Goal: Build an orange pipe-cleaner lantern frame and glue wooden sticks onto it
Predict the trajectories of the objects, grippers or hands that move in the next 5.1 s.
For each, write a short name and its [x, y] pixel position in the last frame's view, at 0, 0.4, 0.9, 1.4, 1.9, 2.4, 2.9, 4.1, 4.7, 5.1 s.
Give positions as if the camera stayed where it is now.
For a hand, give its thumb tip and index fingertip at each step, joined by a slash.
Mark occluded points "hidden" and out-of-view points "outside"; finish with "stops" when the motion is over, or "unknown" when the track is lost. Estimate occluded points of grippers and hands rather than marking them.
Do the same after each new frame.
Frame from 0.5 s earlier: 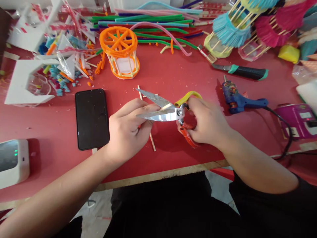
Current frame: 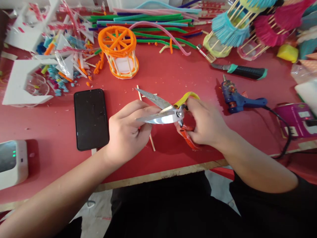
scissors with yellow and red handles: [179, 114] [179, 115] [179, 108] [180, 87] stops
short wooden stick: [165, 110] [166, 110] [156, 102] [158, 104] [165, 118] [165, 120] [164, 120] hidden [163, 112] [149, 102]
tiny wooden stick offcut: hidden hidden hidden hidden hidden hidden hidden hidden [168, 113] [154, 96]
left hand: [146, 115]/[162, 116] [146, 116]/[161, 118] [149, 110]/[157, 112] [154, 110]/[158, 111] [159, 122]/[159, 124] [156, 124]/[158, 127] [155, 125]/[157, 130] [153, 123]/[155, 130] [158, 116]/[162, 118] [153, 105]/[154, 105]
right hand: [178, 125]/[187, 117] [181, 127]/[190, 119] [171, 123]/[180, 107] [185, 104]/[190, 93] [173, 118]/[164, 123] [174, 122]/[169, 126] [175, 126]/[173, 133] [175, 128]/[170, 132] [171, 115]/[165, 117] [159, 95]/[154, 98]

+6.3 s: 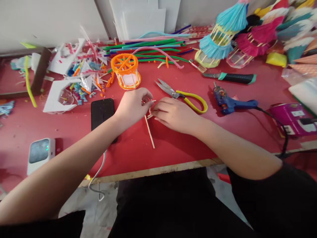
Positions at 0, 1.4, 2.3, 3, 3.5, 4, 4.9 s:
long wooden stick: [148, 124] [149, 84] [150, 82] [144, 83] [144, 83] [142, 89] [155, 87]
short wooden stick: [151, 101] hidden [150, 114] stops
left hand: [149, 104]/[151, 101] [144, 111]/[151, 100] [146, 109]/[149, 106] [146, 113]/[146, 113] [148, 117]/[148, 114] [149, 119]/[149, 119] [151, 118]/[151, 118]
right hand: [154, 117]/[151, 116] [160, 105]/[159, 104] [151, 118]/[150, 119] [150, 117]/[149, 120] [150, 118]/[149, 122] [150, 118]/[151, 122] [187, 111]/[191, 108]

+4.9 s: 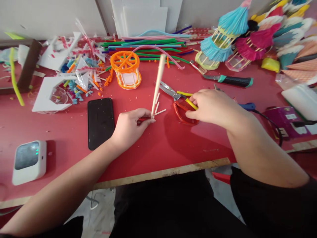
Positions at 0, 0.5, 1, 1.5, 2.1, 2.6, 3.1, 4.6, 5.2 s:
scissors with yellow and red handles: [177, 97] [178, 97] [195, 120] [197, 128] [189, 139] [187, 138] [187, 138] [185, 85] [172, 107]
long wooden stick: [158, 87] [160, 89] [156, 93] [158, 106] [165, 110] [165, 110] [165, 110] [180, 47] [176, 61]
short wooden stick: [153, 117] [153, 117] [158, 128] [158, 135] [161, 142] [161, 143] [160, 142] [147, 116] hidden
left hand: [153, 120]/[153, 120] [151, 120]/[153, 121] [161, 130]/[154, 112] [164, 140]/[166, 114] [166, 146]/[172, 119] [163, 146]/[171, 121] [164, 146]/[171, 117] [148, 116]/[148, 113] [154, 108]/[147, 109]
right hand: [188, 112]/[192, 109] [191, 110]/[192, 104] [197, 137]/[215, 133] [209, 139]/[221, 145] [195, 158]/[212, 151] [192, 159]/[210, 151] [192, 158]/[209, 151] [177, 101]/[200, 109] [165, 119]/[186, 116]

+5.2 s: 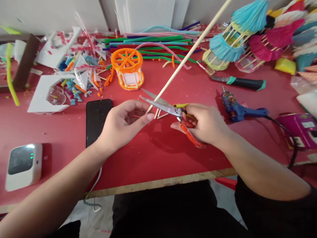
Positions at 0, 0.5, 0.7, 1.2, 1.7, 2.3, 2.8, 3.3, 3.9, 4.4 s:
scissors with yellow and red handles: [178, 112] [175, 117] [175, 119] [175, 123] [174, 122] [173, 121] stops
long wooden stick: [186, 61] [189, 60] [215, 66] [230, 97] [235, 69] [224, 67] [231, 67] [236, 66] [234, 66] [209, 66]
left hand: [158, 114]/[150, 114] [155, 118]/[150, 117] [149, 120]/[152, 123] [141, 124]/[155, 126] [149, 120]/[157, 124] [144, 121]/[154, 121] [145, 121]/[157, 123] [145, 120]/[155, 124] [142, 124]/[157, 125] [146, 122]/[154, 132]
right hand: [169, 124]/[192, 122] [168, 129]/[182, 123] [168, 131]/[182, 124] [167, 135]/[181, 126] [172, 133]/[180, 128] [166, 130]/[179, 124] [167, 130]/[181, 124] [176, 132]/[181, 126] [166, 131]/[181, 124] [167, 132]/[177, 123]

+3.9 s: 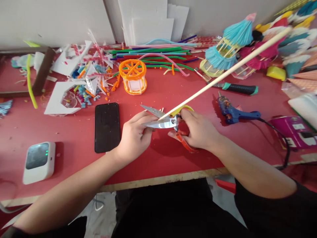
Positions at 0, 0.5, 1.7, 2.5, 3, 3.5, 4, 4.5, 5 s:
scissors with yellow and red handles: [174, 122] [171, 122] [180, 101] stops
long wooden stick: [223, 76] [203, 75] [191, 119] [191, 124] [191, 124] [191, 122] [167, 125] stops
short wooden stick: hidden hidden hidden hidden hidden [157, 123] [161, 124] [161, 127] [162, 128]
left hand: [147, 124]/[160, 125] [150, 123]/[157, 132] [159, 131]/[159, 132] [157, 134]/[158, 135] [154, 134]/[158, 137] [156, 123]/[160, 125] [159, 126]/[163, 124] [157, 127]/[161, 127] [159, 129]/[163, 129]
right hand: [167, 131]/[181, 125] [168, 132]/[178, 124] [175, 128]/[168, 130] [170, 130]/[170, 132] [170, 131]/[170, 134] [189, 115]/[178, 112] [167, 123]/[161, 123] [161, 127]/[161, 130] [161, 129]/[161, 133]

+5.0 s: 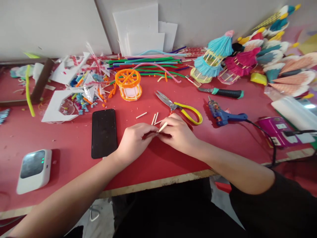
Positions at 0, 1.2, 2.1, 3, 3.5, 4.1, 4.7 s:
long wooden stick: [162, 128] [144, 113] [147, 108] [123, 100] [117, 97] [126, 96] [129, 96]
short wooden stick: [157, 132] [153, 126] [154, 131] [138, 117] [137, 114] [140, 117] [140, 117]
left hand: [154, 133]/[158, 133] [154, 129]/[154, 130] [161, 131]/[156, 131] [144, 114]/[136, 117] [141, 113]/[132, 116] [145, 115]/[137, 117] [145, 116]/[138, 118]
right hand: [157, 133]/[157, 137] [155, 131]/[154, 131] [154, 139]/[156, 139] [178, 120]/[174, 118] [181, 120]/[180, 112] [182, 121]/[183, 115] [184, 117]/[185, 111]

